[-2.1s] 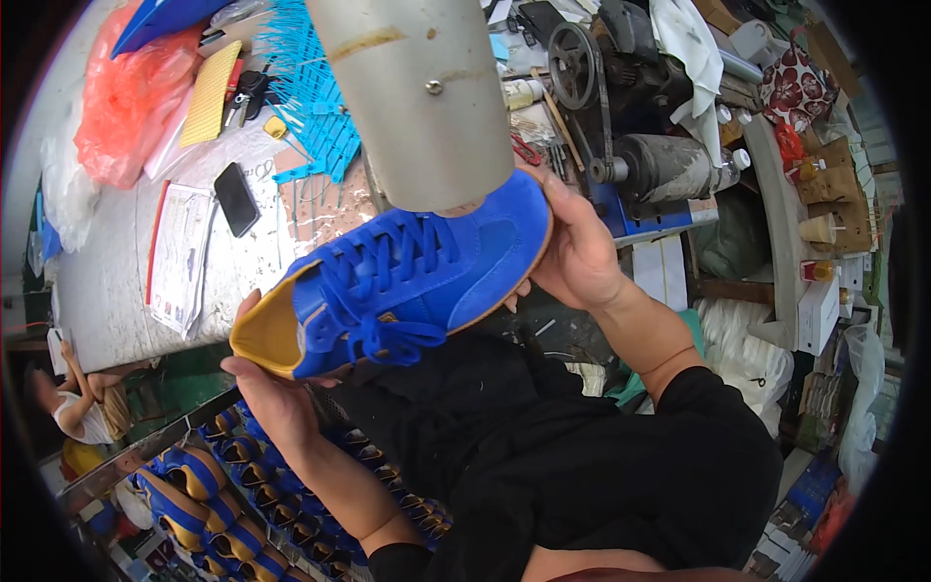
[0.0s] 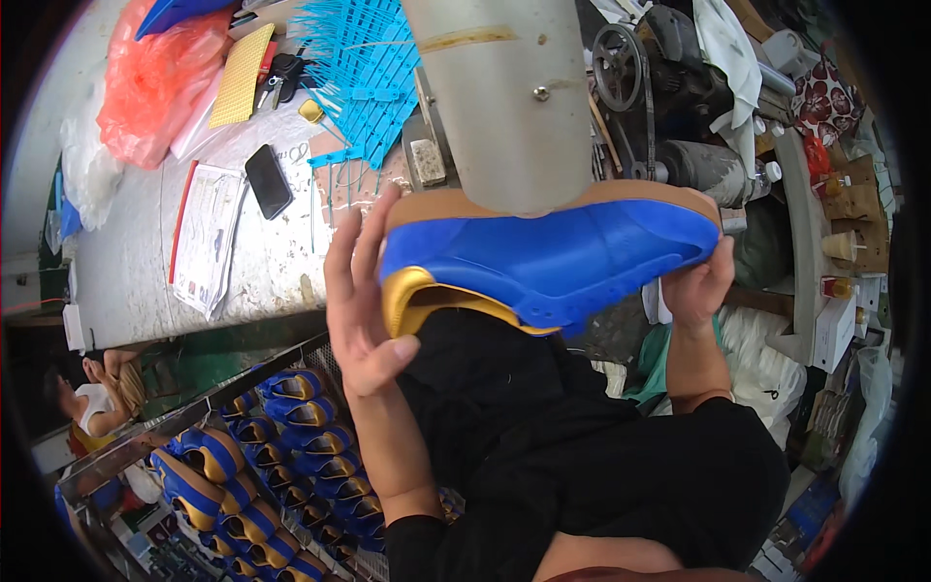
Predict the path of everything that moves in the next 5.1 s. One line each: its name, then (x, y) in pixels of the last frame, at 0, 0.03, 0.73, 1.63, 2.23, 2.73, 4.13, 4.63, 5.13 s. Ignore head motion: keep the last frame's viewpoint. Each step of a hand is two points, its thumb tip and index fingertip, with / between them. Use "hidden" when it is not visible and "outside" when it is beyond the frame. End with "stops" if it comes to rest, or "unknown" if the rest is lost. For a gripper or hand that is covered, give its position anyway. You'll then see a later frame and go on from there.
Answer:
blue sneaker with gold heel and gum sole: (545, 259) (555, 258) (561, 241) (514, 300) (414, 376) (409, 380) (403, 421) (366, 477) (449, 496)
left hand: (417, 348)/(354, 206) (431, 347)/(349, 196) (404, 303)/(351, 159) (403, 385)/(373, 295) (363, 466)/(330, 394) (376, 445)/(335, 399) (416, 472)/(402, 489) (392, 534)/(393, 549) (447, 522)/(436, 536)
right hand: (733, 236)/(679, 190) (739, 239)/(686, 192) (739, 251)/(686, 193) (653, 240)/(604, 227) (511, 251)/(475, 273) (483, 276)/(470, 316) (415, 279)/(388, 305) (339, 335)/(325, 367) (427, 439)/(396, 425)

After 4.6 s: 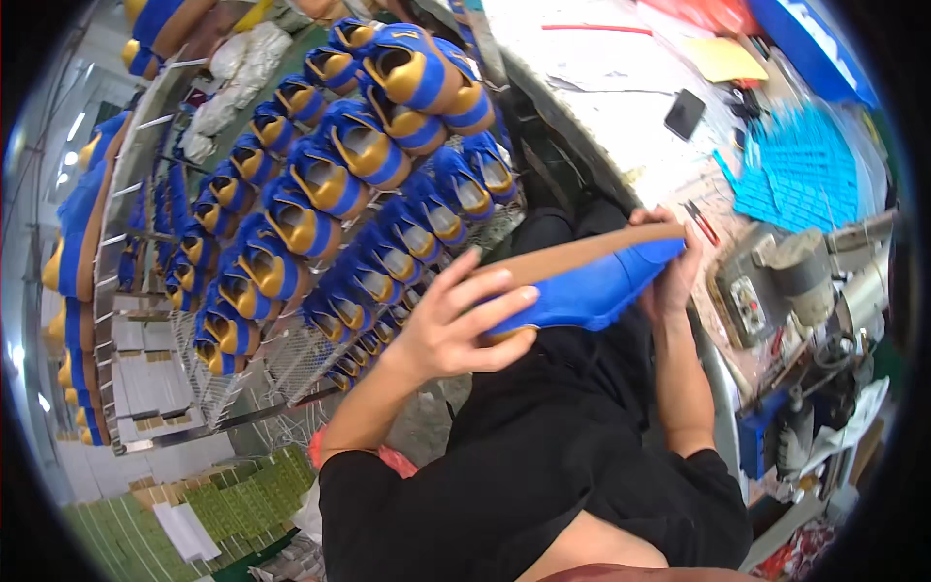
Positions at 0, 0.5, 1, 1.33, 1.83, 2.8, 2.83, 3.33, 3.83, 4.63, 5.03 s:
blue sneaker with gold heel and gum sole: (579, 281) (539, 380) (530, 385) (534, 384) (536, 386) (538, 389) (537, 388) (551, 383) (386, 194) (64, 115) (83, 88)
small grey rubbing block: hidden (602, 311) (561, 326) (567, 329) (562, 334) (545, 325) (548, 326) (618, 324) (621, 302) (623, 273) hidden
left hand: (515, 329)/(526, 338) (507, 380)/(506, 376) (507, 365)/(501, 360) (506, 362)/(498, 354) (506, 359)/(496, 350) (511, 363)/(495, 354) (512, 364)/(496, 355) (515, 367)/(516, 354) (369, 356)/(282, 400) (120, 83)/(114, 99) (113, 111)/(103, 112)
right hand: (690, 225)/(651, 216) (607, 325)/(604, 292) (566, 330)/(563, 324) (566, 334)/(566, 333) (559, 335)/(557, 333) (548, 331)/(543, 325) (556, 333)/(551, 328) (618, 324)/(618, 325) (624, 264)/(621, 271) (625, 254)/(623, 261) (622, 253)/(621, 260)

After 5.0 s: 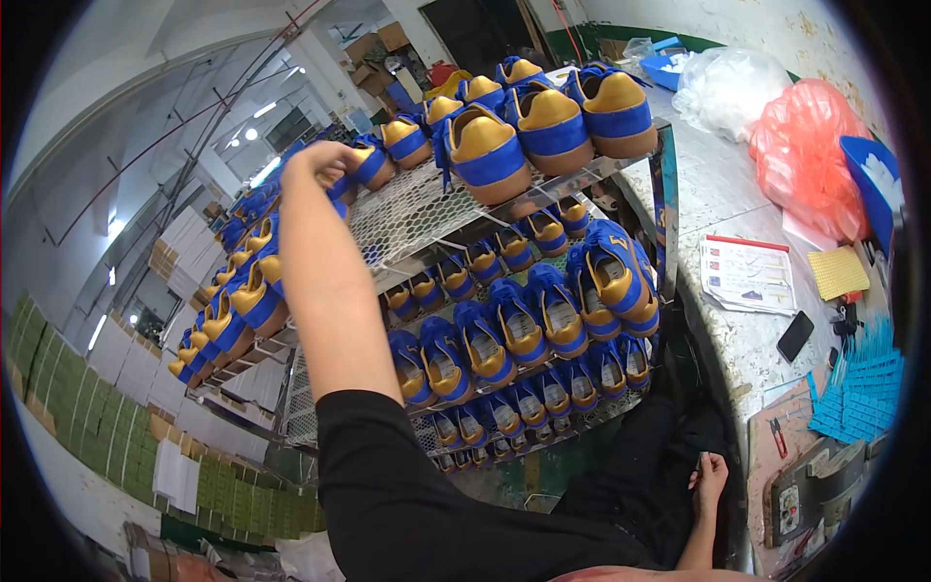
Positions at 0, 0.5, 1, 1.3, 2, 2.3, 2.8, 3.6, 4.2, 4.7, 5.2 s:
blue sneaker with gold heel and gum sole: (337, 185) (293, 115) (537, 125) (733, 466) (759, 556) (779, 554) (789, 546) hidden (804, 537) (798, 528) (793, 532)
left hand: (365, 162)/(350, 151) (321, 131)/(303, 138) (517, 260)/(481, 228) (657, 494)/(658, 464) (719, 541)/(760, 485) (747, 537)/(788, 482) (785, 512)/(804, 461) (796, 508)/(803, 488) (819, 445)/(821, 452) (805, 440)/(805, 435) (790, 445)/(798, 430)
right hand: (712, 452)/(709, 458) (712, 451)/(709, 455) (715, 475)/(718, 471) (765, 518)/(773, 480) unknown

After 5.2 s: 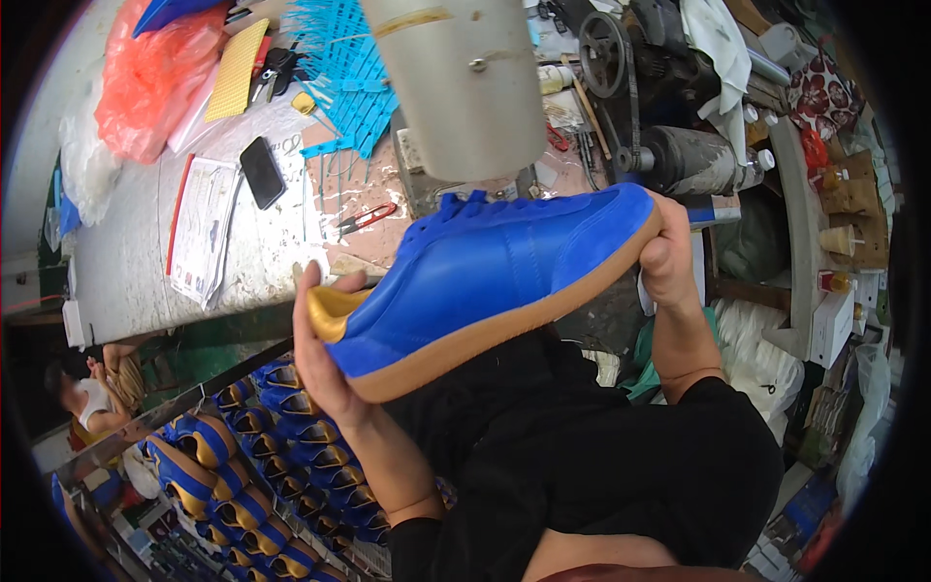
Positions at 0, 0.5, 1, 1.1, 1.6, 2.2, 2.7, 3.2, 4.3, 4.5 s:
blue sneaker with gold heel and gum sole: (487, 284) (575, 207) (442, 366) (405, 371) (416, 363) (419, 361) (420, 354) (501, 345) (447, 256) (496, 258)
small grey rubbing block: (693, 222) (705, 228) (502, 291) (471, 300) (470, 376) (489, 392) (506, 323) hidden hidden hidden
left hand: (306, 337)/(313, 265) (408, 188)/(440, 164) (461, 452)/(458, 421) (456, 439)/(446, 417) (478, 401)/(465, 396) (471, 399)/(465, 394) (478, 409)/(466, 412) (492, 448)/(470, 444) (401, 339)/(399, 319) (459, 363)/(427, 365)
right hand: (657, 254)/(600, 206) (737, 189)/(686, 196) (481, 263)/(483, 279) (469, 296)/(459, 292) (471, 382)/(472, 373) (483, 393)/(490, 388) (505, 331)/(505, 321) (574, 275)/(496, 235) (584, 129)/(549, 158) (580, 150)/(522, 163)

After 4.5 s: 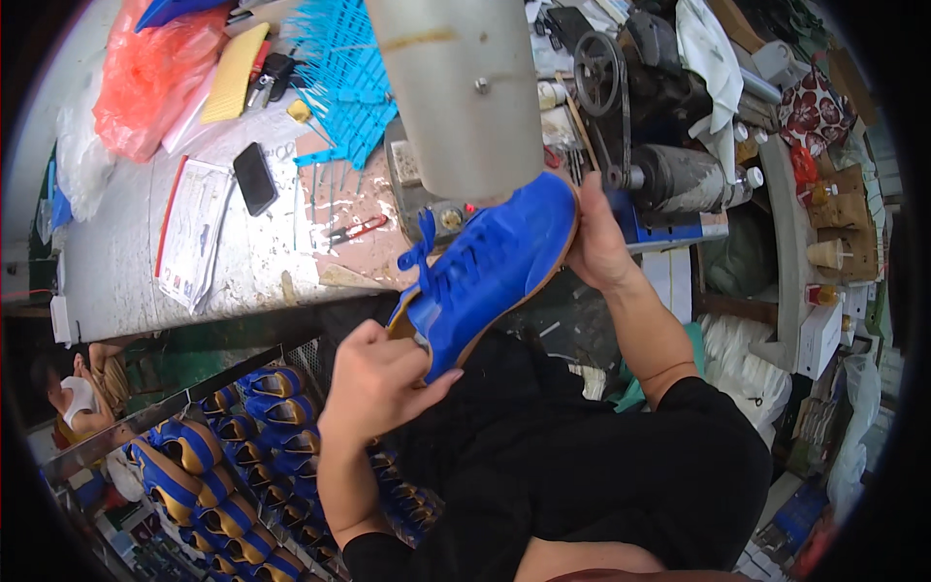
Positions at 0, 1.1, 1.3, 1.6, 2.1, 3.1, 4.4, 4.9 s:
blue sneaker with gold heel and gum sole: (487, 274) (395, 293) (381, 287) (385, 279) (448, 351) (521, 276) (455, 297) (494, 267)
left hand: (448, 376)/(416, 378) (304, 409)/(235, 321) (268, 403)/(217, 309) (274, 374)/(228, 293) (375, 438)/(318, 381) (439, 362)/(313, 229) (328, 360)/(340, 304) (315, 353)/(337, 256)
right hand: (574, 169)/(516, 179) (547, 176)/(478, 193) (547, 172)/(474, 190) (554, 182)/(487, 186) (577, 227)/(500, 237) (683, 200)/(629, 192) (594, 201)/(542, 197) (688, 197)/(619, 159)

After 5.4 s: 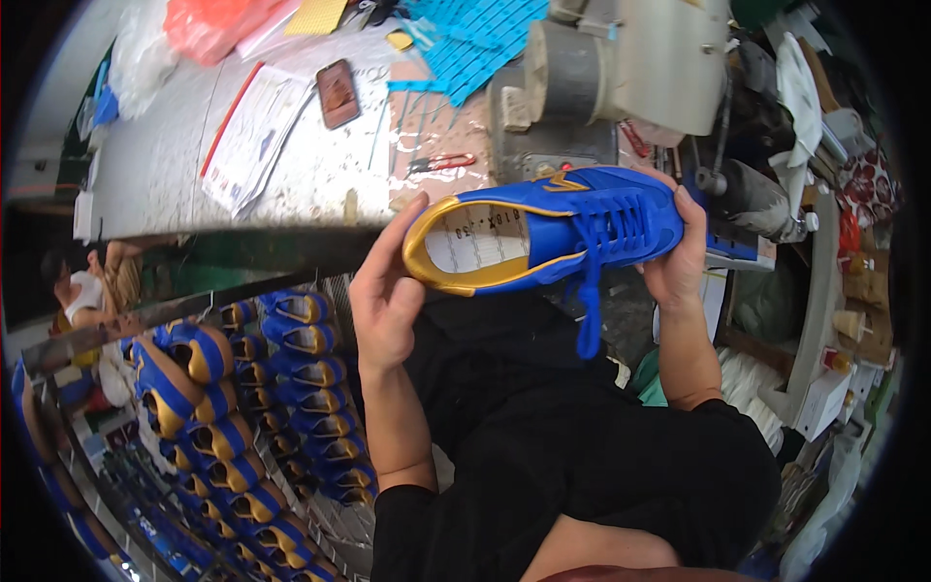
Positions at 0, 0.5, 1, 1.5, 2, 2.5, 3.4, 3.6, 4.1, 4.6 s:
blue sneaker with gold heel and gum sole: (545, 230) (540, 310) (415, 319) (410, 348) (381, 360) (460, 371) (457, 373) (457, 371) (321, 486) outside
small grey rubbing block: hidden hidden hidden hidden hidden (500, 292) (465, 417) (477, 377) (471, 321) (465, 273)
left hand: (422, 271)/(412, 202) (494, 385)/(457, 346) (363, 382)/(316, 327) (392, 373)/(327, 364) (377, 408)/(342, 400) (463, 418)/(466, 411) (451, 407)/(462, 422) (456, 407)/(464, 416) (417, 530)/(389, 530) unknown
right hand: (687, 186)/(639, 168) (588, 195)/(546, 202) (519, 225)/(498, 262) (466, 260)/(453, 288) (420, 255)/(429, 292) (497, 303)/(483, 279) (483, 405)/(462, 403) (492, 369)/(467, 374) (462, 249)/(462, 243) (451, 277)/(454, 273)

